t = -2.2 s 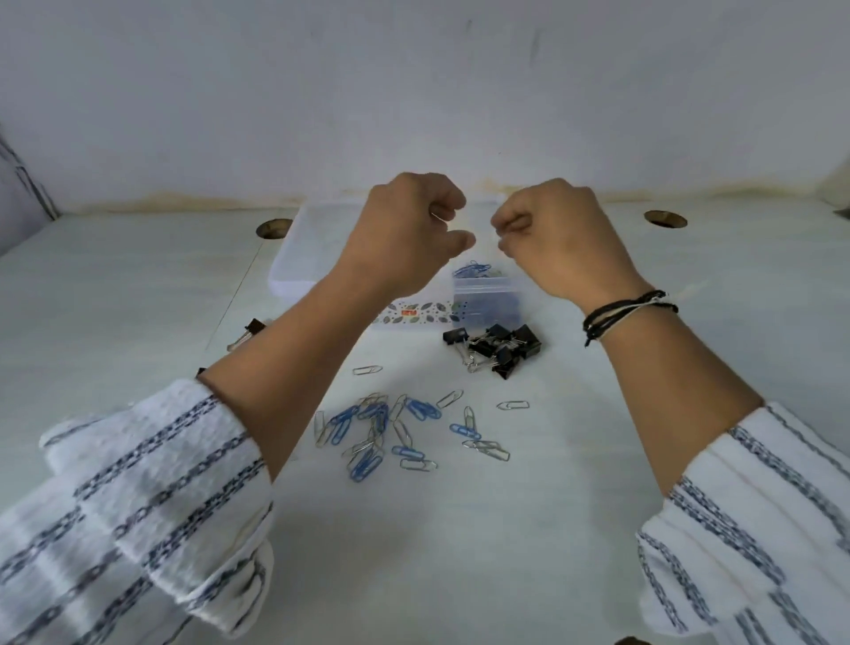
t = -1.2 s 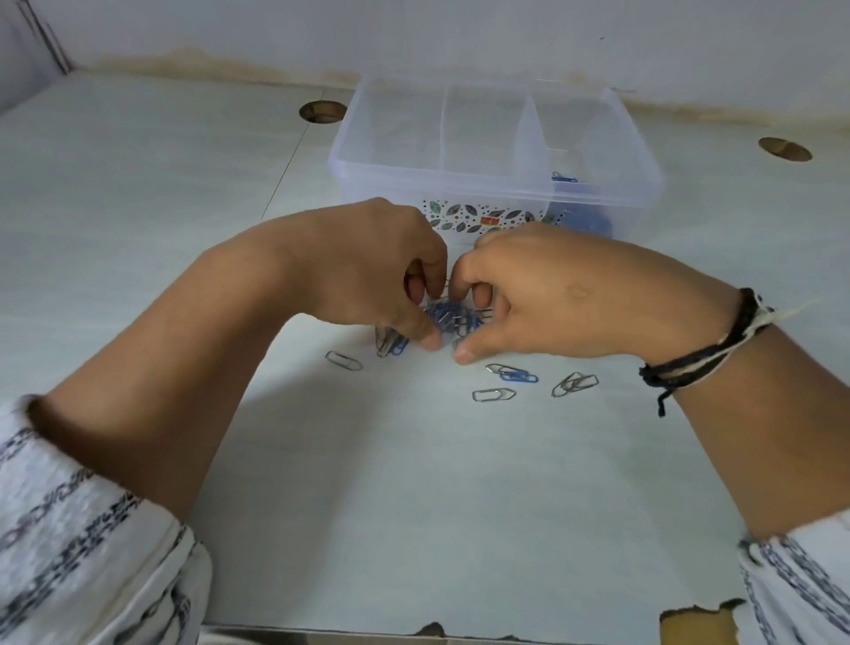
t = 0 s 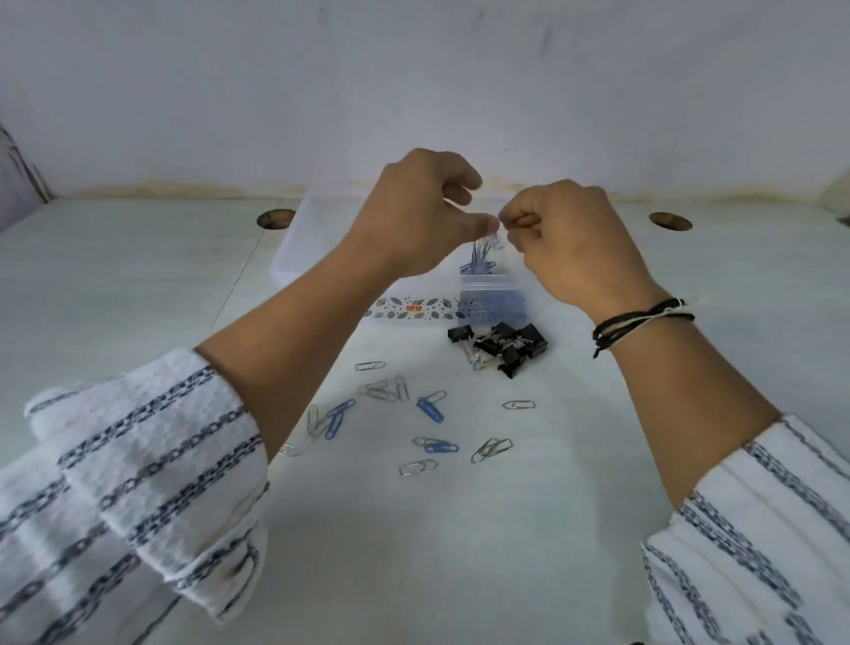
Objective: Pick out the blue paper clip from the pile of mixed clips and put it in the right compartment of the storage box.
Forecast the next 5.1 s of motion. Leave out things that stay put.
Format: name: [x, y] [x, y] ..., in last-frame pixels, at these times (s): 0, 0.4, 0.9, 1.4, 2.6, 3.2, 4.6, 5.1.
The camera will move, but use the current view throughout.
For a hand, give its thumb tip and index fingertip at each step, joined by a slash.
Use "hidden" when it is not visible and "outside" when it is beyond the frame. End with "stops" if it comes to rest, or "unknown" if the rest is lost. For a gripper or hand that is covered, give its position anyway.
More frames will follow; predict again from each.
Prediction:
small bunch of mixed paper clips: [405, 395] [405, 395] [389, 388] [385, 385] hidden hidden hidden hidden
bunch of blue and silver paper clips: hidden hidden hidden hidden [431, 390] [431, 390] [471, 360] [476, 267]
left hand: [495, 221]/[475, 190] [382, 379]/[374, 345] [374, 388]/[379, 368] [363, 391]/[365, 393] [324, 428]/[275, 418] [349, 477]/[361, 368] [374, 350]/[381, 345] [461, 226]/[455, 223]
right hand: [523, 230]/[505, 218] [416, 374]/[411, 367] [384, 409]/[392, 363] [407, 387]/[394, 392] [537, 394]/[533, 400] [457, 505]/[457, 417] [448, 350]/[439, 345] [512, 218]/[498, 209]

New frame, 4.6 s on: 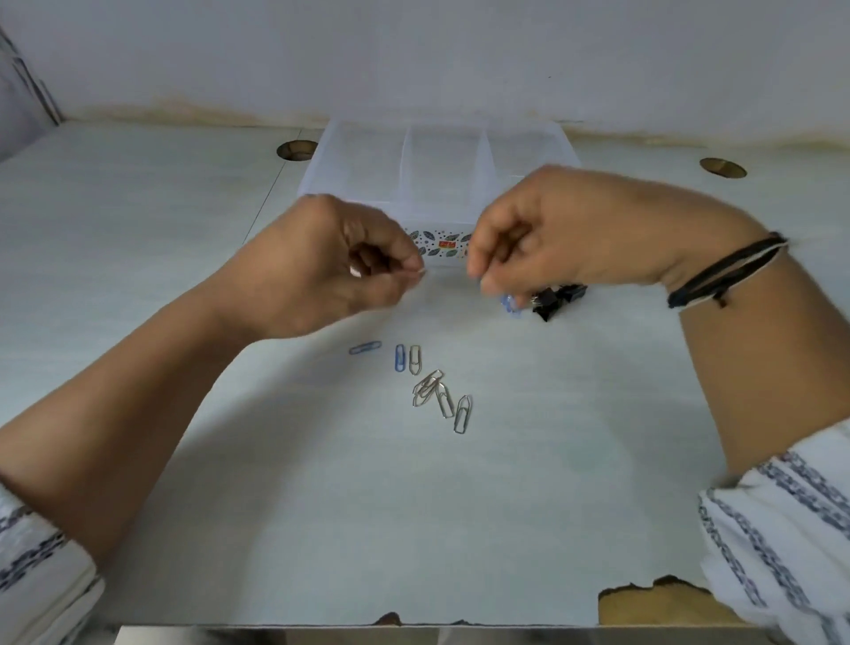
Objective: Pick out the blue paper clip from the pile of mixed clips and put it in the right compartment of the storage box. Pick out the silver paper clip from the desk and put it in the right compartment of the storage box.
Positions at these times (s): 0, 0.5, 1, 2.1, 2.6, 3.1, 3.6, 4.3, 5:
bunch of blue and silver paper clips: [509, 299] [520, 200] hidden hidden hidden hidden hidden hidden hidden
bunch of silver paper clips: [432, 391] [432, 391] [432, 391] [427, 379] [433, 376] [535, 165] hidden hidden hidden
few blue and silver paper clips: [400, 356] [400, 356] [400, 356] [401, 353] [431, 289] [465, 215] hidden hidden hidden
left hand: [409, 283]/[417, 278] [509, 151]/[501, 149] [385, 374]/[356, 330] [411, 366]/[395, 328] [395, 339]/[408, 326] [456, 229]/[437, 203] [478, 130]/[475, 128] [371, 180]/[367, 178] [260, 168]/[263, 164]
right hand: [488, 286]/[478, 279] [561, 148]/[545, 137] [432, 442]/[503, 398] [419, 391]/[424, 375] [450, 386]/[447, 384] [543, 181]/[544, 179] [527, 154]/[502, 152] [443, 383]/[446, 382] [492, 264]/[511, 270]

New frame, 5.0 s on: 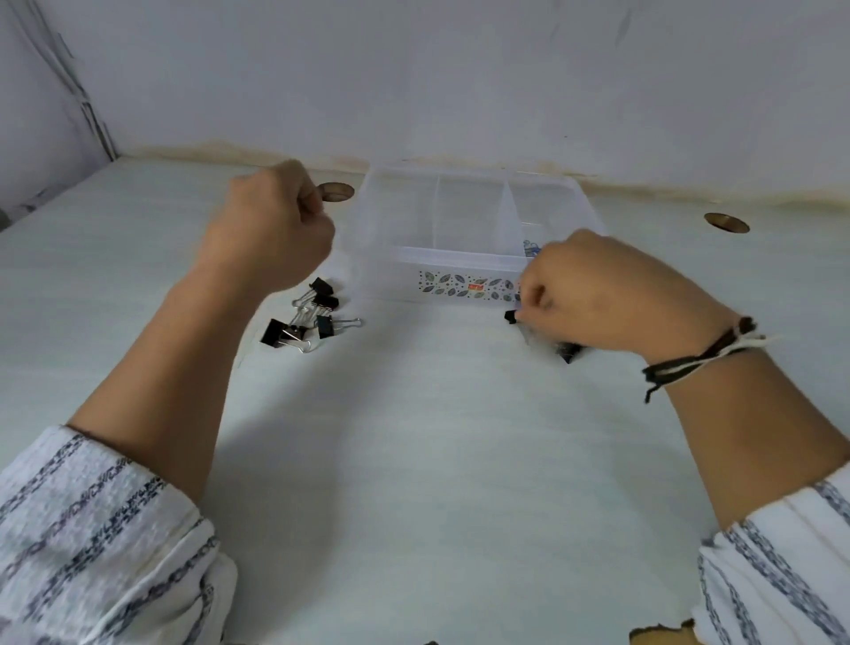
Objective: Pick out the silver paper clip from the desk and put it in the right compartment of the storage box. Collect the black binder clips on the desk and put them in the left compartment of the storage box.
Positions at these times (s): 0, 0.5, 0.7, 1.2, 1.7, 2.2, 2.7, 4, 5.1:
black binder clip: [327, 326] [327, 326] [327, 326] [327, 326] [327, 326] [327, 326] [327, 326] [344, 285] hidden
black binder clip: [511, 317] [476, 327] [478, 328] [455, 339] hidden hidden hidden hidden hidden
left hand: [314, 213]/[316, 210] [342, 289]/[315, 289] [347, 288]/[324, 280] [310, 244]/[301, 256] [347, 291]/[290, 304] [338, 256]/[333, 286] [354, 273]/[339, 294] [329, 306]/[352, 292] [482, 140]/[483, 154]
right hand: [522, 308]/[538, 314] [482, 328]/[488, 317] [487, 337]/[475, 315] [435, 353]/[442, 335] [519, 312]/[541, 319] [539, 327]/[537, 318] [566, 329]/[555, 327] [466, 370]/[521, 352] [510, 163]/[502, 162]

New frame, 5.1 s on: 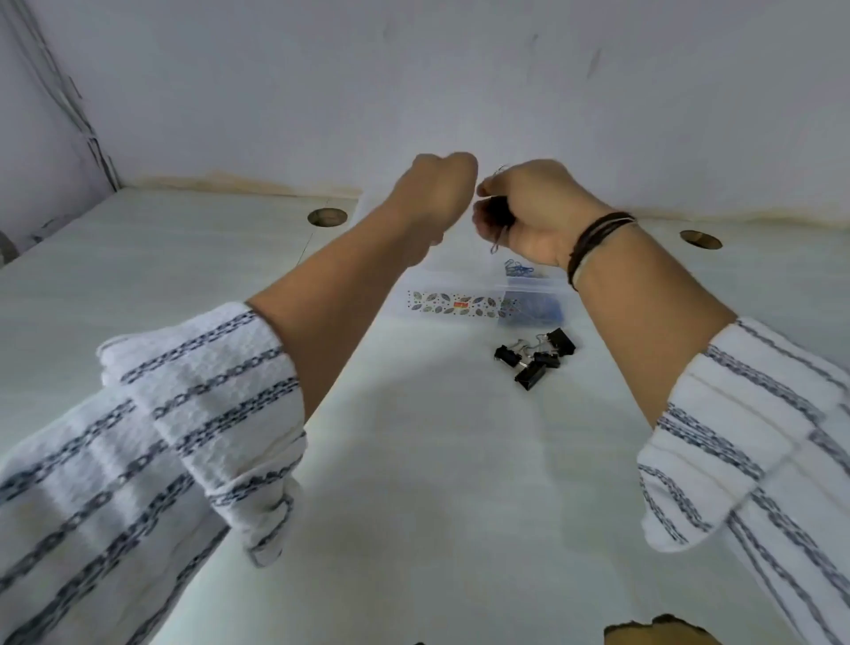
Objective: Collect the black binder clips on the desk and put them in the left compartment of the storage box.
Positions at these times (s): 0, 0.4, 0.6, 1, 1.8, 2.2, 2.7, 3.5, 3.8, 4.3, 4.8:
black binder clip: [296, 352] [296, 352] [296, 352] [296, 352] [263, 315] [249, 332] [257, 321] hidden hidden hidden hidden
black binder clip: [530, 375] [530, 375] [530, 375] [530, 375] [530, 375] [518, 375] [554, 347] hidden hidden hidden hidden
black binder clip: [507, 355] [507, 355] [507, 355] [508, 350] [588, 330] [554, 351] [599, 341] hidden hidden [630, 304] [646, 281]
black binder clip: [560, 342] [560, 342] [560, 342] hidden hidden hidden hidden [561, 342] [608, 329] [582, 265] [607, 260]
black binder clip: [546, 360] [546, 360] [546, 360] [546, 360] [546, 360] [546, 360] [546, 360] [546, 360] [549, 360] [553, 383] [557, 407]
left hand: [460, 175]/[462, 187] [461, 171]/[457, 189] [388, 216]/[391, 228] [307, 312]/[264, 326] [271, 292]/[275, 302] [297, 402]/[311, 348] [296, 354]/[286, 344] [527, 350]/[485, 354] [587, 358]/[521, 330] [513, 291]/[501, 314] [583, 408]/[571, 373]
right hand: [488, 193]/[480, 193] [517, 219]/[507, 231] [530, 270]/[515, 279] [478, 359]/[495, 353] [546, 294]/[515, 306] [506, 393]/[519, 363] [546, 333]/[538, 316] [563, 354]/[550, 334] [597, 341]/[607, 330] [582, 248]/[576, 276] [611, 247]/[596, 274]

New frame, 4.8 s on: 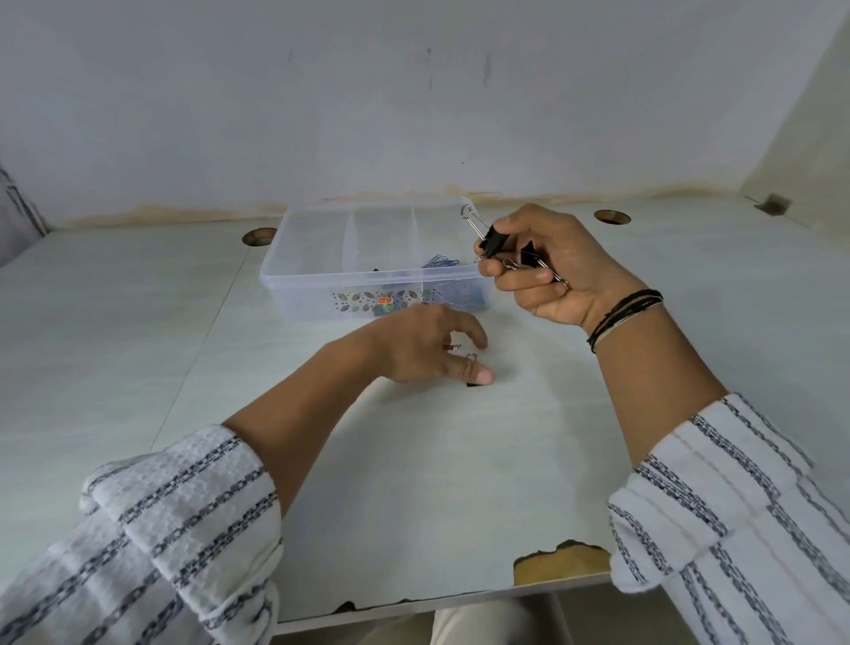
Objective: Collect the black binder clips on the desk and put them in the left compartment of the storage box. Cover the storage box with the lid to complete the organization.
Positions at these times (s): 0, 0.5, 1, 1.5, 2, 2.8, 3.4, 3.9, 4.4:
black binder clip: [531, 255] [517, 235] [492, 212] [495, 224] [476, 220] hidden hidden hidden hidden
black binder clip: [493, 241] [480, 224] [454, 213] [456, 223] [437, 220] hidden hidden hidden hidden
black binder clip: [474, 379] [437, 330] [414, 339] hidden hidden hidden hidden hidden hidden
left hand: [495, 376]/[487, 348] [457, 331]/[451, 338] [444, 354]/[405, 335] [446, 342]/[407, 339] [402, 307]/[405, 325] [321, 209]/[322, 209] [224, 310]/[240, 316] [273, 311]/[267, 262] [486, 299]/[491, 287]
right hand: [494, 229]/[486, 255] [478, 210]/[474, 235] [451, 198]/[460, 213] [453, 208]/[458, 219] [434, 206]/[436, 220] [451, 205]/[462, 199] [519, 307]/[514, 302] [610, 305]/[629, 332] [670, 351]/[664, 356]

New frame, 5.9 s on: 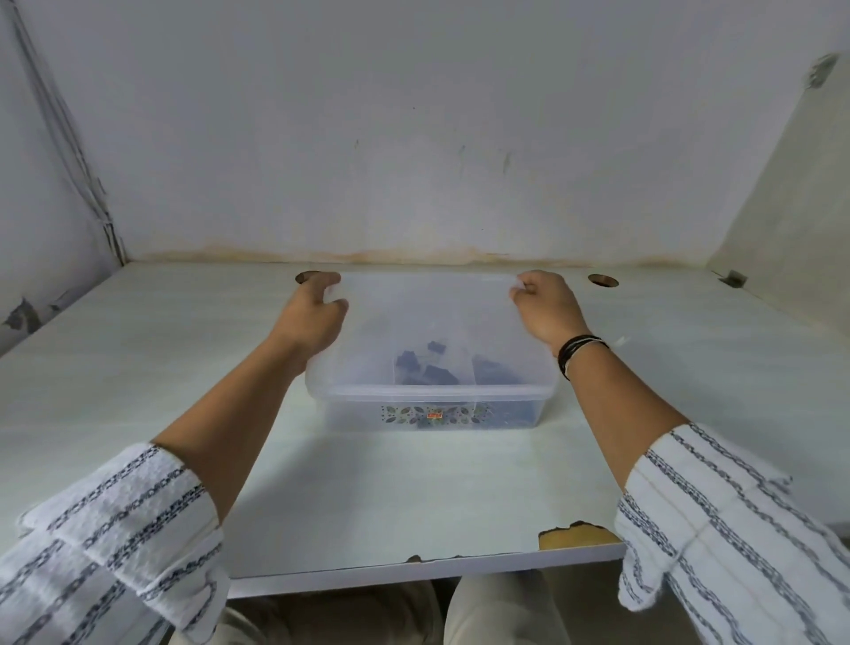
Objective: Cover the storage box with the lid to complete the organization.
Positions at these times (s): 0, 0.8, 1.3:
clear plastic storage box: [433, 366] [432, 357] [417, 279]
translucent plastic lid: [432, 332] [431, 338] [418, 271]
left hand: [339, 302]/[340, 276] [341, 306]/[332, 293] [352, 250]/[339, 244]
right hand: [516, 294]/[518, 310] [515, 298]/[513, 307] [483, 247]/[477, 250]

